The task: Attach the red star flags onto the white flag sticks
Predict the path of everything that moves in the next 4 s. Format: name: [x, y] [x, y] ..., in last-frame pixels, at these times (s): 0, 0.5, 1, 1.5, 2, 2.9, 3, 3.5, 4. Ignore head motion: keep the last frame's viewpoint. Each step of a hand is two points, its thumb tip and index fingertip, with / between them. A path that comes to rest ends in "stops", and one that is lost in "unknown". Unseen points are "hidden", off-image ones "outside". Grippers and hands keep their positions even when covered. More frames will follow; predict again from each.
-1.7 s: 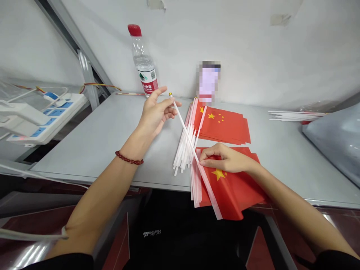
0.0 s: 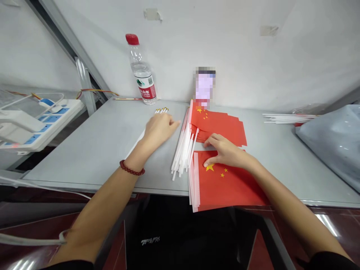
white flag stick with gold tip: hidden hidden [158, 136] [176, 118] [179, 118] [182, 121] stops
red star flag: [229, 180] [229, 180] [227, 180] [227, 180] [226, 182] [229, 186] stops
left hand: [179, 124]/[169, 130] [163, 134]/[161, 132] [168, 129]/[164, 129] [177, 106]/[178, 111] [182, 106]/[182, 115] [184, 109]/[185, 117] stops
right hand: [204, 164]/[206, 151] [204, 164]/[207, 155] [206, 154]/[204, 157] [203, 156]/[203, 157] [204, 165]/[202, 167] [205, 167]/[203, 171] [205, 167]/[203, 171] [206, 167]/[204, 171] [201, 166]/[204, 171]

